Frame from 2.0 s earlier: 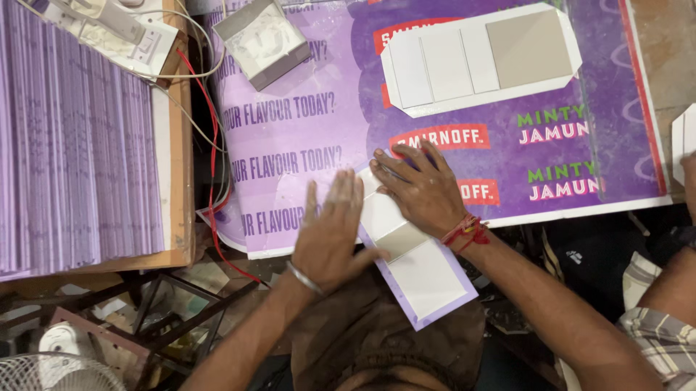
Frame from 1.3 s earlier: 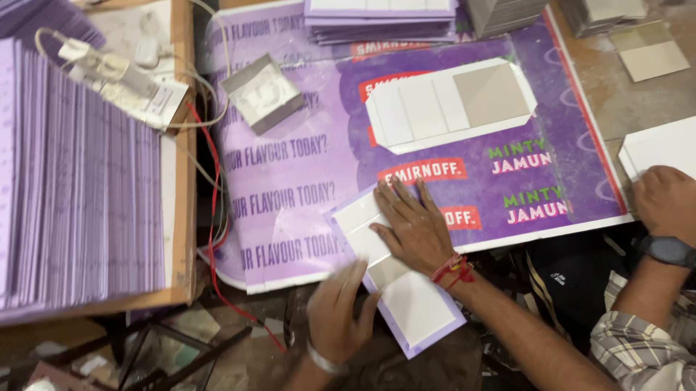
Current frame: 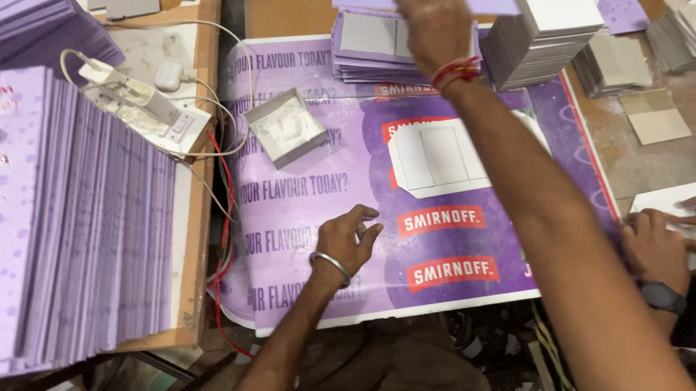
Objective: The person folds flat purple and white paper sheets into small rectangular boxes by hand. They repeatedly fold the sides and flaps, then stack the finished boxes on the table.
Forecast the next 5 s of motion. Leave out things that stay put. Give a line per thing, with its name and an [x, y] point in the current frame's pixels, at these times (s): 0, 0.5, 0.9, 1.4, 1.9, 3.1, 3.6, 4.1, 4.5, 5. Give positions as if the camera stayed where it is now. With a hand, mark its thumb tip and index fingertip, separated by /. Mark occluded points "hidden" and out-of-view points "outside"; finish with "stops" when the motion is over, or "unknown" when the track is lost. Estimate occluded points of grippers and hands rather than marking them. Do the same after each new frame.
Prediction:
purple and white paper box sheet: [419, 4] [407, 35] [408, 42] [408, 42] hidden hidden hidden hidden hidden hidden
purple and white paper box sheet: [462, 154] [462, 154] [462, 154] [448, 261] [468, 327] [405, 248] [417, 265] [429, 272] [448, 298] [461, 317]
left hand: [379, 230]/[373, 216] [382, 229]/[376, 217] [381, 227]/[375, 215] [360, 216]/[350, 205] [384, 293]/[383, 234] [377, 279]/[354, 243] [400, 298]/[354, 237] [401, 298]/[351, 242] [391, 297]/[361, 258] [373, 306]/[300, 268]
right hand: [405, 21]/[398, 13] [387, 68]/[386, 39] [388, 75]/[405, 25] [416, 348]/[401, 279] outside/[403, 318] [418, 259]/[415, 242] [419, 261]/[416, 247] [418, 262]/[416, 245] [405, 294]/[412, 238] [434, 291]/[440, 272]

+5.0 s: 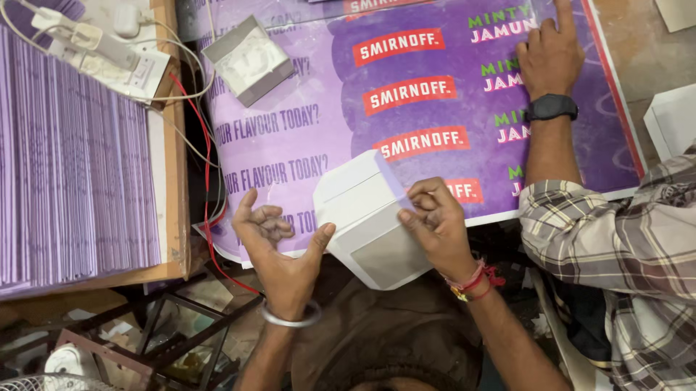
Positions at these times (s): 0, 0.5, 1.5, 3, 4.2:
purple and white paper box sheet: [372, 220] [348, 230] [362, 200] [368, 190] [365, 206]
left hand: [331, 228]/[253, 192] [334, 230]/[337, 201] [314, 192]/[313, 182] [401, 205]/[348, 152] [327, 171]/[301, 99]
right hand: [399, 213]/[407, 194] [412, 214]/[430, 190] [388, 190]/[390, 169] [400, 181]/[397, 167] [374, 149]/[377, 125]

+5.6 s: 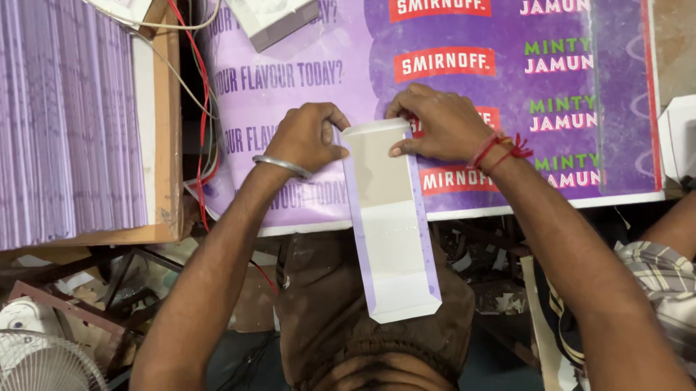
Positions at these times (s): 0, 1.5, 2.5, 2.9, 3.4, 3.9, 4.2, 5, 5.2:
purple and white paper box sheet: [390, 219] [390, 217] [384, 185] [377, 193] [375, 191] [371, 186] [373, 191] [375, 196] [377, 201]
left hand: [344, 157]/[343, 134] [371, 207]/[359, 195] [414, 213]/[407, 153] [351, 166]/[347, 123] [339, 152]/[337, 69] [327, 138]/[351, 67] [332, 135]/[360, 76] [347, 149]/[345, 119] [346, 149]/[345, 116]
right hand: [393, 158]/[397, 121] [389, 151]/[393, 143] [403, 264]/[403, 243] [384, 206]/[383, 204] [400, 142]/[414, 115] [396, 144]/[408, 112] [393, 144]/[407, 114] [399, 152]/[399, 103] [400, 146]/[400, 123]

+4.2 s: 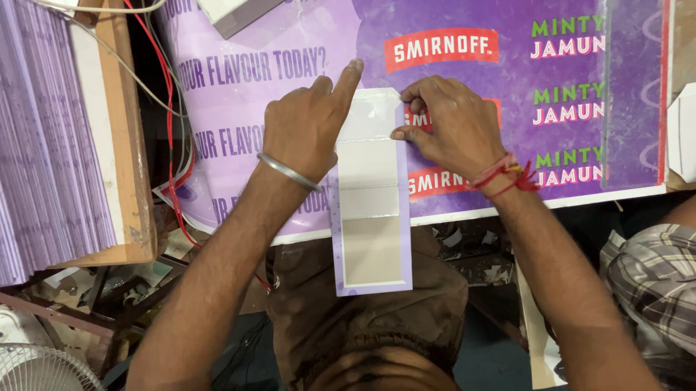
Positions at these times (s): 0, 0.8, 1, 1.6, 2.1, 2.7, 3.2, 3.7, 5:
purple and white paper box sheet: [370, 192] [388, 222] [389, 223] [401, 263] [425, 280] [445, 345] [555, 152] outside outside
left hand: [321, 125]/[353, 56] [339, 141]/[336, 105] [338, 141]/[335, 102] [410, 182]/[376, 101] [388, 213]/[344, 150] [391, 258]/[357, 210] [350, 140]/[340, 121] [367, 133]/[349, 121] [356, 132]/[340, 120]
right hand: [392, 135]/[408, 100] [398, 144]/[398, 87] [399, 136]/[399, 110] [402, 156]/[396, 136] [413, 152]/[402, 143] [413, 188]/[428, 143] [548, 109]/[527, 87] outside [501, 32]/[528, 32]

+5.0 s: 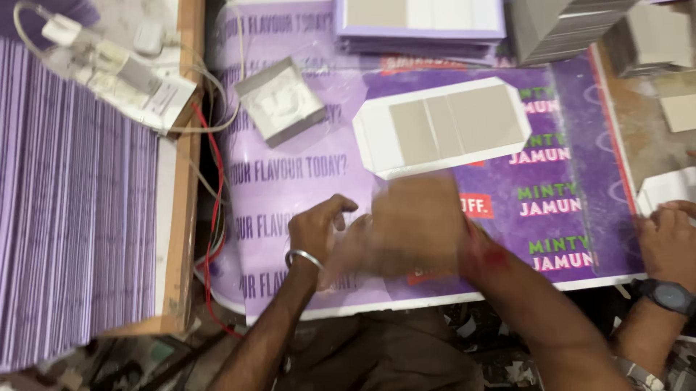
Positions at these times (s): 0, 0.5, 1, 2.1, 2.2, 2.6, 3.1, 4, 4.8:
purple and white box sheet with grey panels: [442, 127] [442, 127] [442, 127] [434, 297] [429, 293] [410, 268] [401, 264] [404, 267] [402, 279]
left hand: [366, 217]/[352, 208] [393, 221]/[377, 209] [378, 228]/[362, 216] [382, 286]/[375, 223] [372, 280]/[373, 221] [353, 241]/[355, 217] [357, 253]/[354, 226] [442, 288]/[401, 230] [392, 327]/[380, 312]

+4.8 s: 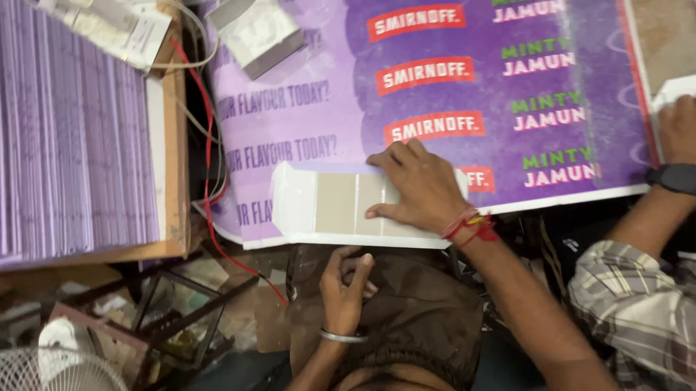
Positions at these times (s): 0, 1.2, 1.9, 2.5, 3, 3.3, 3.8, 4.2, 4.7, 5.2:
purple and white box sheet with grey panels: [368, 204] [361, 185] [369, 173] [368, 182] [352, 215] [362, 209] [362, 209] [362, 209] [367, 198] [368, 194]
left hand: [369, 260]/[362, 250] [328, 188]/[331, 158] [383, 192]/[337, 147] [368, 202]/[321, 158] [387, 197]/[371, 131] [334, 286]/[336, 165] [276, 191]/[268, 134] [304, 163]/[304, 128] [342, 142]/[321, 107] [347, 152]/[327, 70]
right hand: [368, 217]/[374, 164] [382, 170]/[383, 138] [400, 154]/[388, 147] [379, 186]/[389, 147] [377, 200]/[383, 185] [424, 274]/[417, 205] [447, 180]/[436, 130] [420, 159]/[424, 135] [399, 147]/[405, 120] [394, 145]/[404, 114]

